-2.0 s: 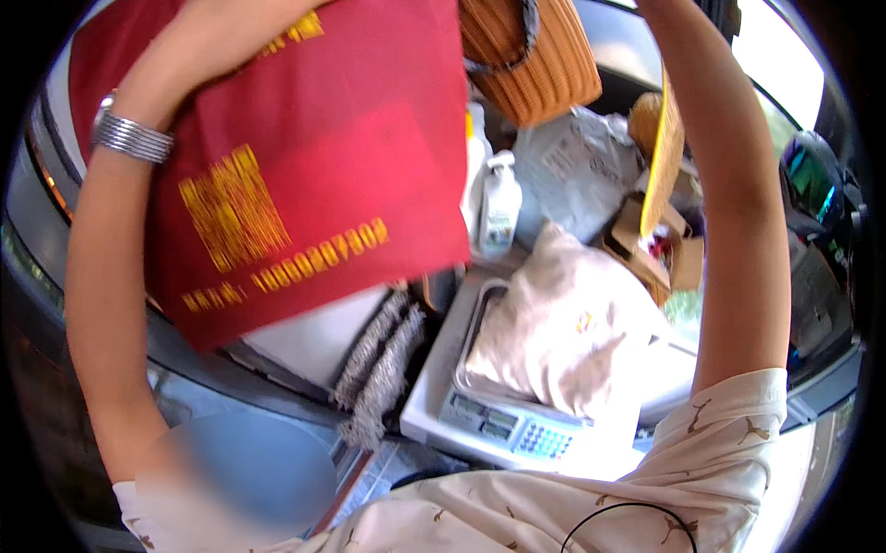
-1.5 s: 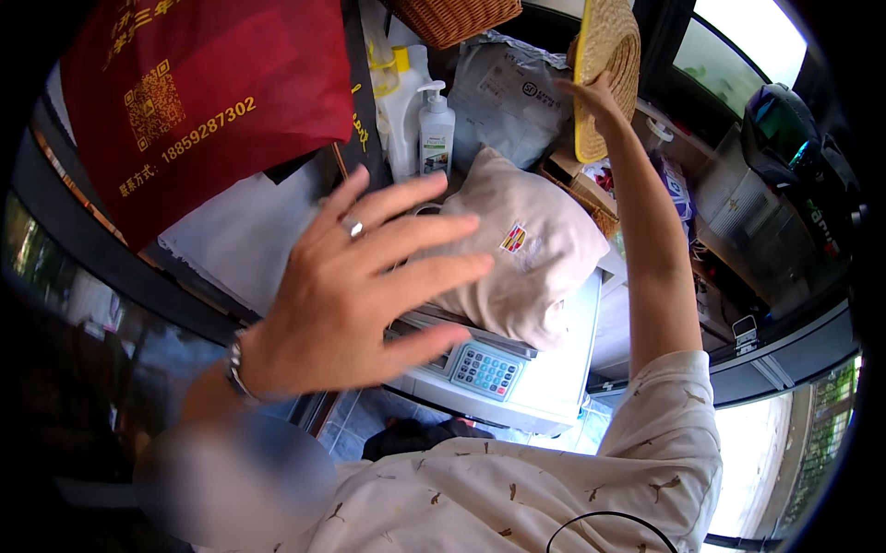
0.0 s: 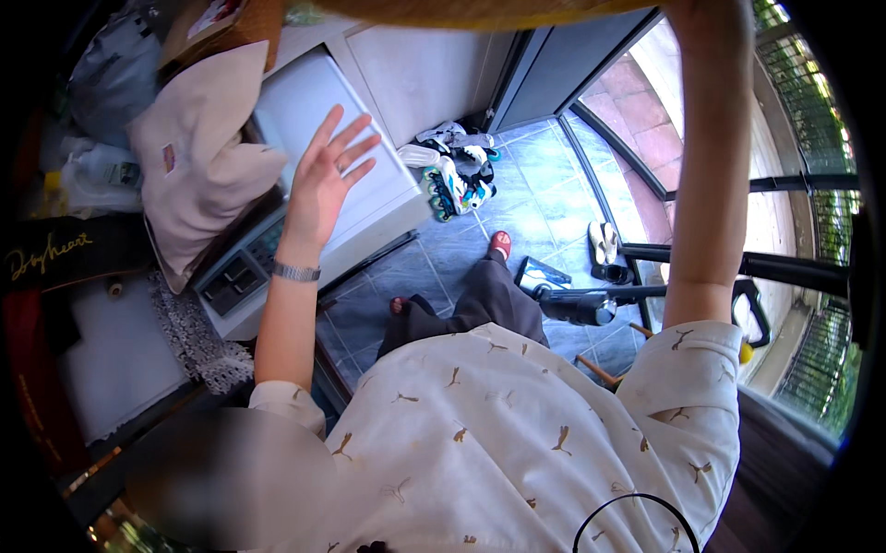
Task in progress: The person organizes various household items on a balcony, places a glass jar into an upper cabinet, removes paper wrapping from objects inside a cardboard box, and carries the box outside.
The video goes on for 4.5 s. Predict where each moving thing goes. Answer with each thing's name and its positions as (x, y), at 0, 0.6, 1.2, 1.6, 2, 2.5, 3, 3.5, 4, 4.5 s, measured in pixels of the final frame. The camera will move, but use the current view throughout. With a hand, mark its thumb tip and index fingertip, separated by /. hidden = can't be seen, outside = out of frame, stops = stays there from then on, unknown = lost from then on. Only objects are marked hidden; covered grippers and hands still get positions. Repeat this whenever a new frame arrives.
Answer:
straw hat with yellow rim: (498, 11) (163, 107) (210, 115) stops
white inline skate with teal wheels: (454, 188) (454, 188) (454, 188) (454, 188) (457, 192) (473, 190) (617, 184) (630, 195) stops
white inline skate with teal wheels: (468, 149) (468, 149) (468, 149) (468, 149) (468, 149) (468, 149) (469, 149) (500, 162) (597, 189) (642, 221)
striped socks: (450, 135) (450, 135) (450, 135) (450, 135) (461, 142) (456, 145) (458, 141) (501, 145) (570, 150) (508, 165)
left hand: (327, 147)/(350, 108) (126, 201)/(128, 193) (482, 162)/(469, 152) (452, 150)/(442, 135) (451, 149)/(435, 132) (437, 147)/(424, 149) (426, 145)/(418, 146) (458, 164)/(458, 166) (567, 180)/(566, 178) (481, 209)/(473, 207)

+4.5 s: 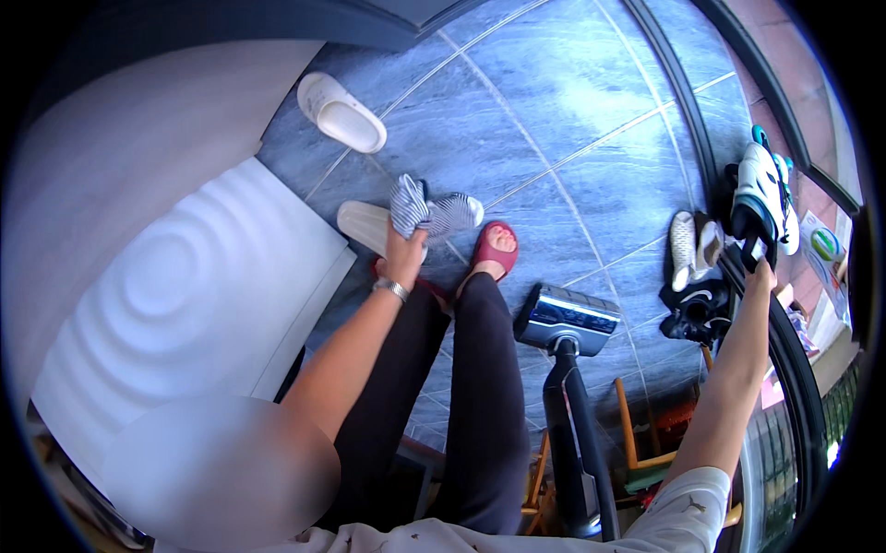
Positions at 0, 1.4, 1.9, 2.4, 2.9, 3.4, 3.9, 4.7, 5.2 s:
white inline skate with teal wheels: (756, 200) (720, 178) stops
striped socks: (426, 209) (633, 216) (778, 242) hidden hidden hidden hidden hidden hidden
white slipper: (342, 113) (568, 153) (557, 145) (557, 145) hidden hidden hidden hidden hidden
white slipper: (368, 225) (599, 162) (606, 180) (606, 180) hidden hidden hidden hidden hidden
left hand: (426, 228)/(415, 217) (628, 234)/(627, 218) (577, 351)/(568, 316) unknown
right hand: (769, 251)/(770, 259) (651, 238)/(662, 208) (786, 254)/(783, 278) (276, 389)/(289, 345) unknown

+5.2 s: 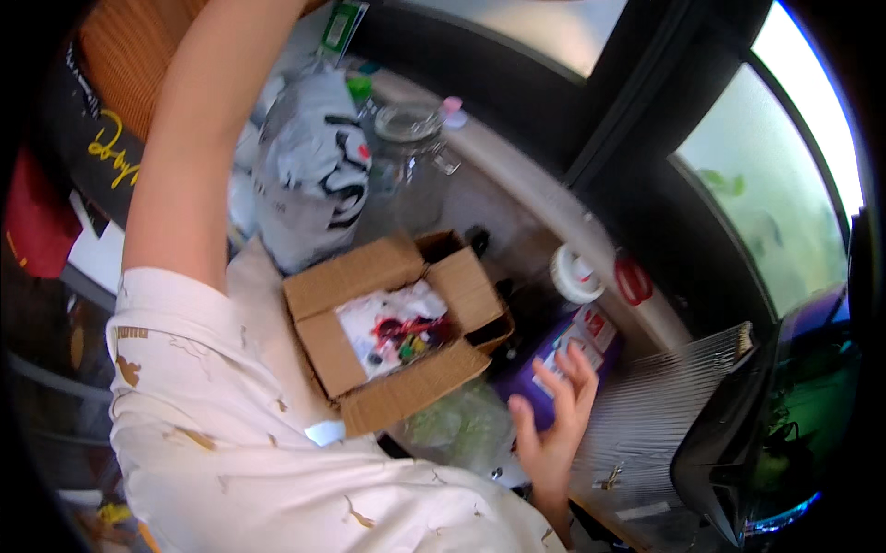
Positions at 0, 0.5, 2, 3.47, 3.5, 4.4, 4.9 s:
large glass clip-top jar: (408, 169) (409, 183) (203, 481) hidden hidden hidden hidden
left hand: outside outside (174, 518)/(180, 446) unknown
right hand: (516, 400)/(537, 367) (396, 157)/(446, 102) unknown

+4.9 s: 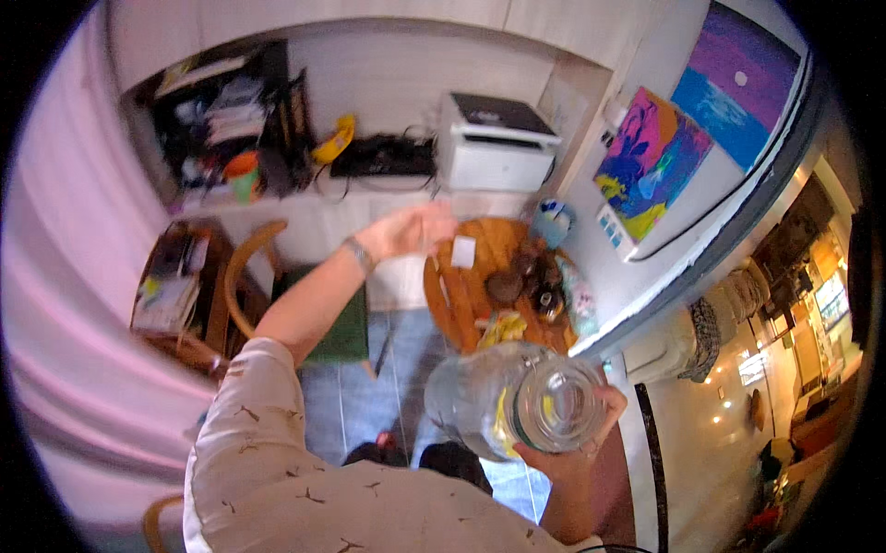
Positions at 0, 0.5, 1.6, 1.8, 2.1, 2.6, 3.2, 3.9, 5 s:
large glass clip-top jar: (512, 401) (559, 276) hidden hidden hidden (522, 259) (475, 285) (519, 240) (474, 164)
light wood cabinet door: (408, 11) outside outside stops
light wood cabinet door: (565, 25) (565, 25) outside outside outside (702, 4) stops
left hand: (433, 202)/(453, 210) (428, 3)/(433, 9) (492, 16)/(489, 17) (514, 28)/(504, 26) (600, 69)/(590, 57) (548, 158)/(578, 156) (425, 299)/(439, 304) (429, 260)/(465, 266) (412, 205)/(447, 204)
right hand: (511, 448)/(596, 392) (554, 300)/(606, 269) (535, 222)/(573, 191) (540, 233)/(581, 203) (540, 251)/(583, 222) (510, 282)/(566, 253) (466, 286)/(523, 232) (527, 284)/(540, 221) (472, 248)/(524, 184)

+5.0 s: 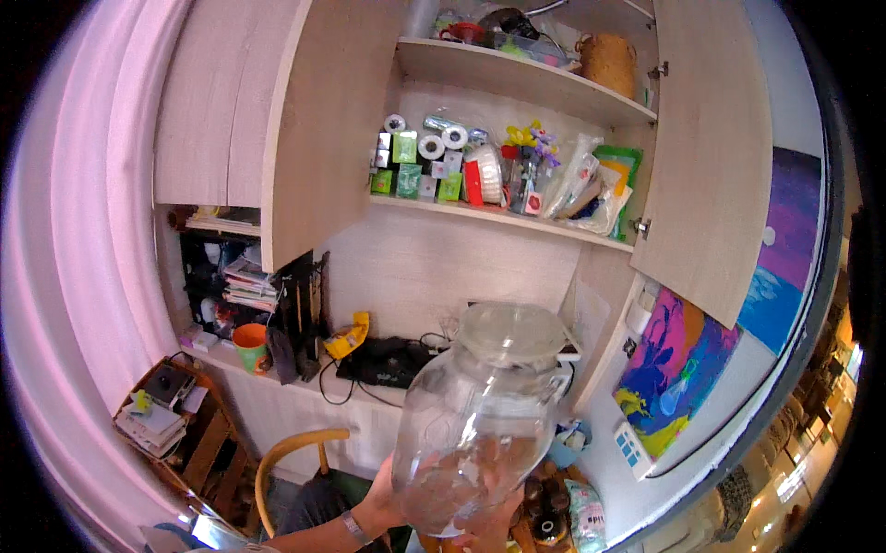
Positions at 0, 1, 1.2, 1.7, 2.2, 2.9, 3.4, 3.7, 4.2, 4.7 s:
large glass clip-top jar: (478, 422) (553, 33) outside outside outside outside outside outside hidden hidden
light wood cabinet door: (706, 166) (706, 166) (706, 166) (706, 166) (706, 166) (706, 166) (706, 166) (706, 166) (706, 166) (723, 150)
left hand: (406, 451)/(444, 454) (537, 39)/(514, 5) outside outside outside outside outside outside outside outside
right hand: (457, 523)/(528, 451) (567, 60)/(591, 84) outside outside outside outside outside outside outside (770, 138)/(792, 133)

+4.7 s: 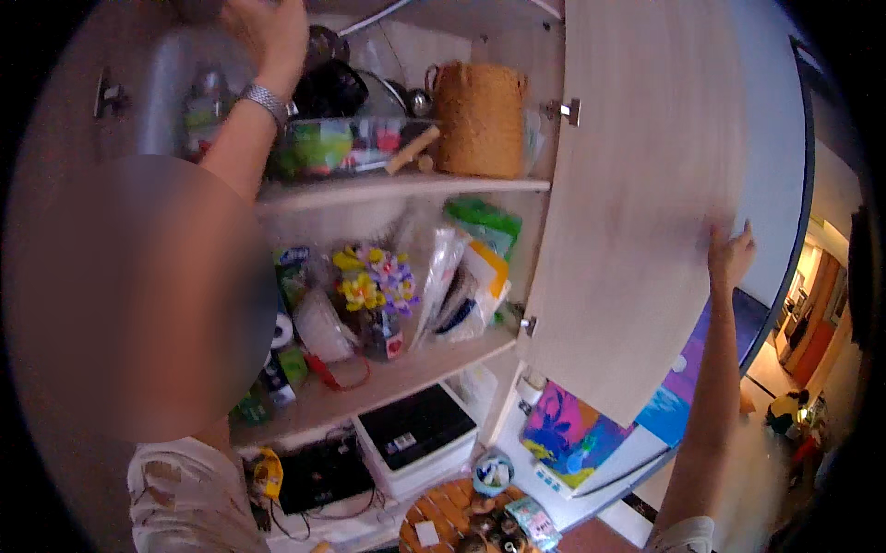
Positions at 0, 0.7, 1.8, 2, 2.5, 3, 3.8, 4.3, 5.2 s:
light wood cabinet door: (55, 207) (55, 207) (168, 414) hidden hidden hidden hidden hidden hidden
light wood cabinet door: (640, 207) (479, 494) hidden hidden hidden hidden hidden hidden hidden
left hand: outside (397, 506)/(358, 499) (345, 507)/(328, 485) outside outside outside unknown
right hand: (717, 225)/(747, 223) (656, 422)/(648, 390) outside outside outside unknown

